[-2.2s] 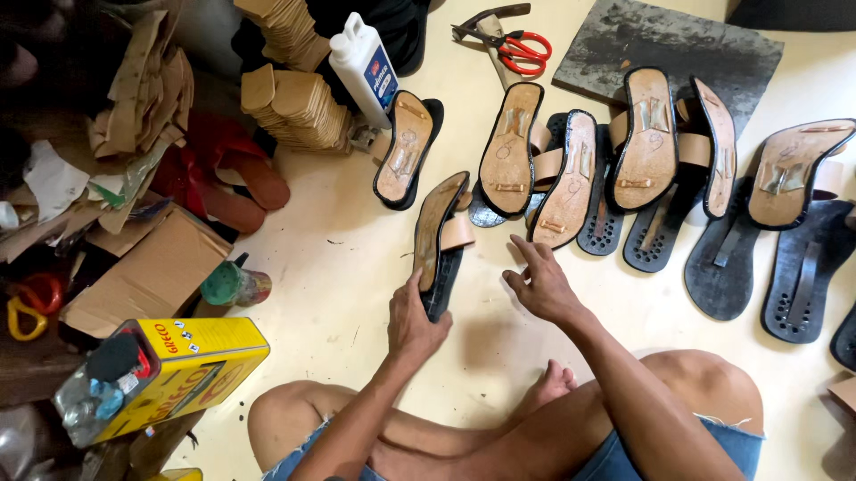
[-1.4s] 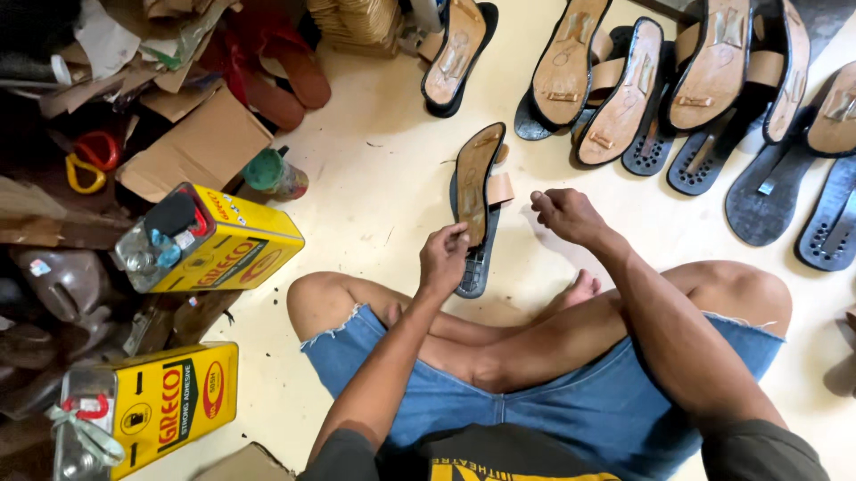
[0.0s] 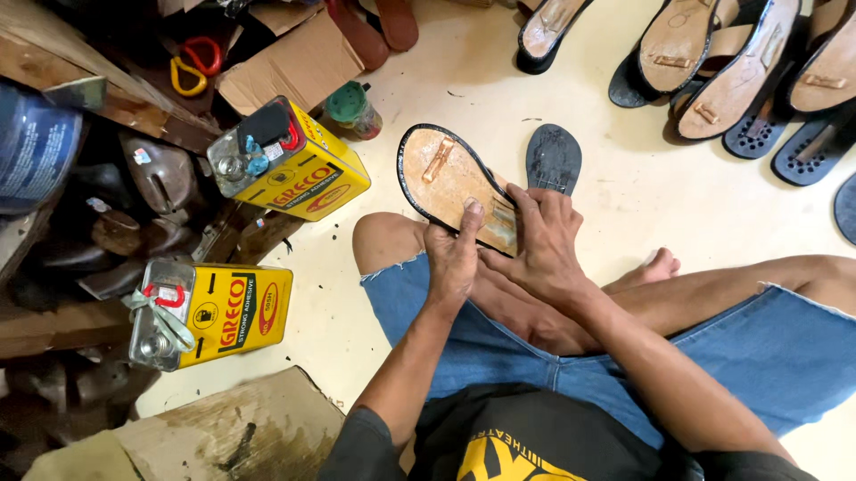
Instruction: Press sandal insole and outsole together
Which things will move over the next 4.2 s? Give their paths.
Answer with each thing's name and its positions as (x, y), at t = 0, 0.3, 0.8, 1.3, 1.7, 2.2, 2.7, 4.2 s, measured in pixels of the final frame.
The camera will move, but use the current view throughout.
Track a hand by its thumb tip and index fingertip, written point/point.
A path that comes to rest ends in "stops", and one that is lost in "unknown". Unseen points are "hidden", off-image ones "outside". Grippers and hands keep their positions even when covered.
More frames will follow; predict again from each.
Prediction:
sandal insole with tan strap and toe knob: (461, 194) (458, 200) (435, 221) (437, 233) (407, 237) (432, 228) (395, 262) (399, 291)
black rubber outsole: (552, 167) (552, 167) (552, 167) (552, 167) (552, 167) (552, 167) (552, 167) (537, 195)
left hand: (486, 201)/(481, 195) (472, 204)/(465, 199) (441, 218)/(441, 210) (388, 215)/(388, 211) (345, 220)/(341, 205) (365, 216)/(369, 200) (318, 239)/(326, 219) (326, 266)/(346, 238)
right hand: (480, 253)/(511, 187) (481, 259)/(503, 203) (493, 278)/(493, 226) (487, 280)/(486, 272) (528, 220)/(506, 209) (550, 210)/(508, 219) (564, 198)/(589, 188) (545, 212)/(561, 198)

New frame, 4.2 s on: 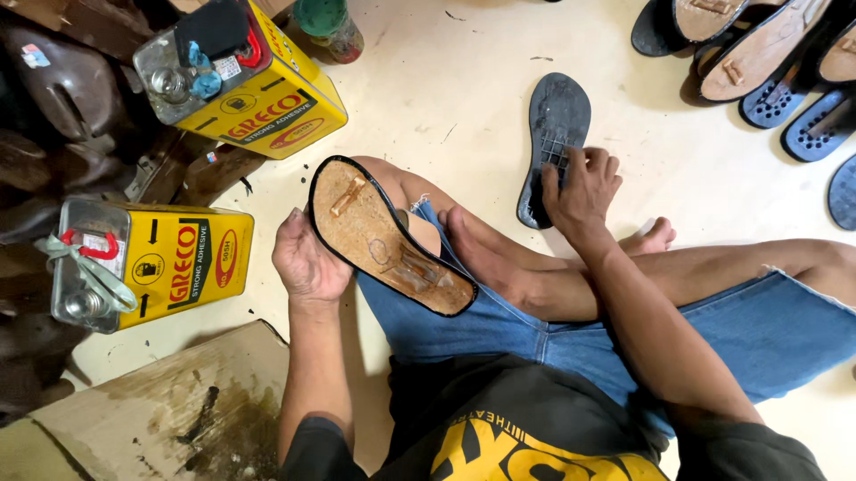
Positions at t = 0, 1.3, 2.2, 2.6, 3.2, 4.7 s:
sandal insole with tan strap and toe knob: (384, 246) (465, 226) (475, 194) (485, 179) (502, 238) (491, 249)
black rubber outsole: (552, 147) (647, 207) (516, 250) (504, 247) (494, 256) (492, 269)
left hand: (298, 214)/(322, 180) (388, 148)/(450, 145) (440, 150)/(504, 144) (464, 165)/(518, 164) (474, 175)/(523, 180) (413, 180)/(502, 180)
right hand: (549, 165)/(568, 151) (646, 222)/(645, 193) (539, 261)/(534, 261) (530, 264)/(525, 267) (530, 266)/(526, 270) (516, 267)/(520, 279)

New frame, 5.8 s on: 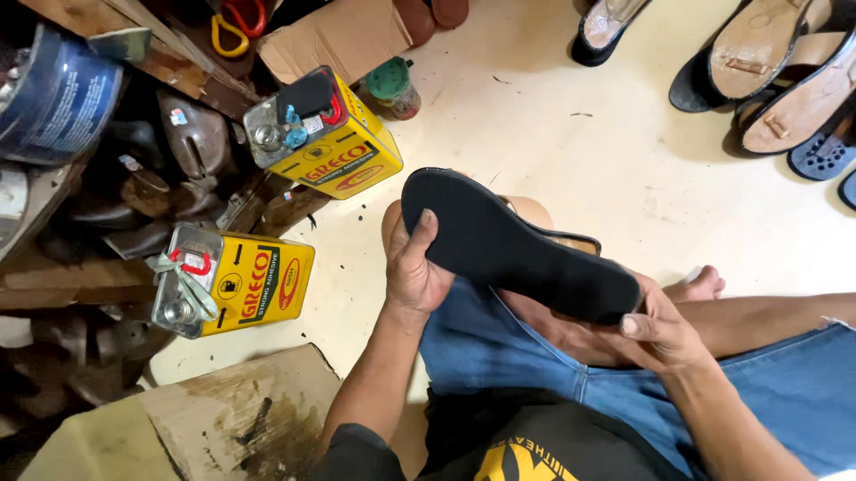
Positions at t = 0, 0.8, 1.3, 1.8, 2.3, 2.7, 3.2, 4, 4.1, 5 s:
sandal insole with tan strap and toe knob: (528, 230) (635, 269) (614, 269) (622, 302) (616, 304) (612, 305) (592, 305) (581, 292) (583, 288) (628, 306)
black rubber outsole: (519, 254) (672, 332) (647, 312) (632, 310) (625, 311) (621, 311) (595, 314) (577, 311) (578, 306) (629, 321)
left hand: (433, 205)/(437, 189) (611, 321)/(634, 281) (607, 325)/(602, 282) (595, 326)/(606, 276) (583, 327)/(600, 281) (580, 329)/(600, 286) (557, 282)/(588, 294) (522, 290)/(522, 266) (519, 284)/(516, 260) (611, 317)/(633, 283)
right hand: (610, 326)/(578, 265) (677, 319)/(669, 295) (626, 326)/(687, 284) (615, 322)/(653, 275) (605, 318)/(647, 275) (599, 322)/(638, 277) (582, 333)/(609, 298) (603, 344)/(650, 282) (613, 334)/(640, 287) (649, 331)/(645, 307)

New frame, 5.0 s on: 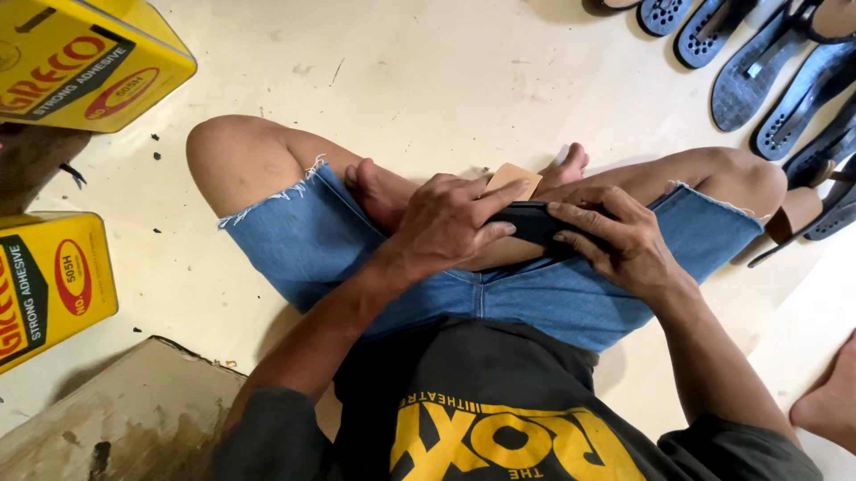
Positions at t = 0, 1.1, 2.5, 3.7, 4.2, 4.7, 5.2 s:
sandal insole with tan strap and toe knob: (528, 207) (563, 184) (518, 121) (518, 193) (521, 219) (517, 226) (511, 212)
black rubber outsole: (531, 224) (563, 206) (510, 145) (512, 209) (518, 231) (516, 238) (514, 227)
left hand: (512, 223)/(530, 180) (546, 186)/(547, 191) (552, 103)/(574, 84) (440, 172)/(452, 168) (456, 206)/(465, 201) (460, 215)/(481, 215) (498, 225)/(478, 212)
right hand: (552, 230)/(547, 206) (593, 217)/(664, 143) (491, 143)/outside (556, 231)/(583, 159) (551, 249)/(584, 189) (548, 259)/(591, 185) (546, 244)/(593, 163)

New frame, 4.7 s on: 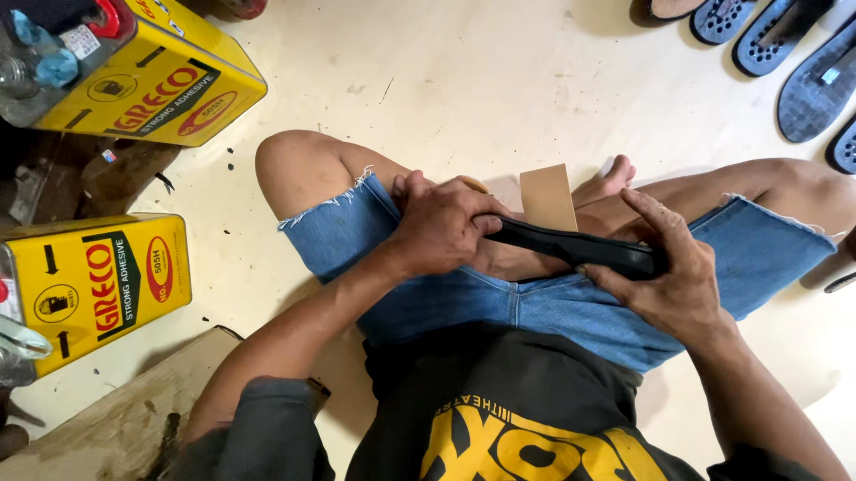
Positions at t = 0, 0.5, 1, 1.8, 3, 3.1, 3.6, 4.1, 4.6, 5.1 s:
sandal insole with tan strap and toe knob: (555, 232) (549, 219) (582, 205) (597, 164) (508, 112) (543, 121) (483, 127) (472, 134) (513, 216) (469, 204)
black rubber outsole: (554, 244) (552, 234) (581, 223) (592, 188) (513, 141) (538, 138) (484, 137) (473, 142) (514, 221) (471, 197)
left hand: (498, 221)/(519, 221) (536, 232)/(517, 218) (568, 234)/(578, 174) (603, 201)/(627, 112) (472, 328)/(524, 238) (541, 304)/(561, 270) (474, 169)/(472, 186) (454, 181)/(452, 194) (481, 201)/(472, 227) (410, 184)/(427, 193)
right hand: (587, 267)/(632, 193) (584, 251)/(635, 171) (603, 237)/(669, 152) (560, 208)/(662, 99) (543, 168)/(492, 138) (511, 145)/(526, 149) (523, 164)/(500, 169) (519, 211)/(499, 125) (560, 177)/(563, 183) (551, 223)/(531, 166)

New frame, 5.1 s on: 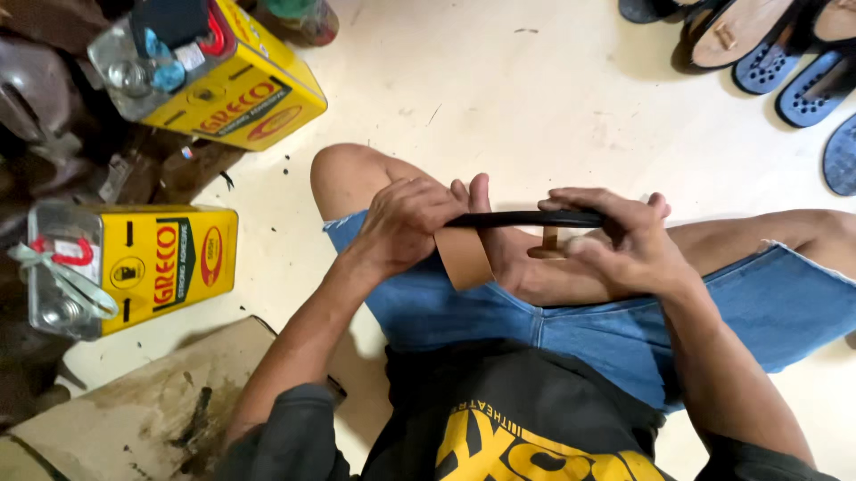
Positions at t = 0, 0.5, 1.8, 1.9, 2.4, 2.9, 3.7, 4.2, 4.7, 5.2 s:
sandal insole with tan strap and toe knob: (498, 223) (468, 215) (493, 241) (492, 239) (494, 235) (434, 249) (617, 253) (624, 252) (575, 248) (539, 235)
black rubber outsole: (500, 216) (473, 208) (499, 232) (497, 232) (498, 225) (438, 242) (621, 246) (628, 244) (577, 239) (539, 227)
left hand: (445, 201)/(460, 210) (431, 264)/(473, 185) (497, 241)/(495, 210) (491, 240)/(491, 211) (472, 238)/(497, 200) (424, 240)/(443, 227) (608, 247)/(633, 230) (606, 246)/(657, 194) (542, 218)/(566, 202) (515, 216)/(529, 206)
right hand: (573, 246)/(558, 193) (523, 222)/(511, 188) (512, 250)/(499, 224) (530, 258)/(495, 218) (521, 260)/(515, 216) (417, 260)/(422, 240) (619, 269)/(633, 253) (626, 273)/(633, 246) (577, 261)/(575, 236) (548, 245)/(547, 228)

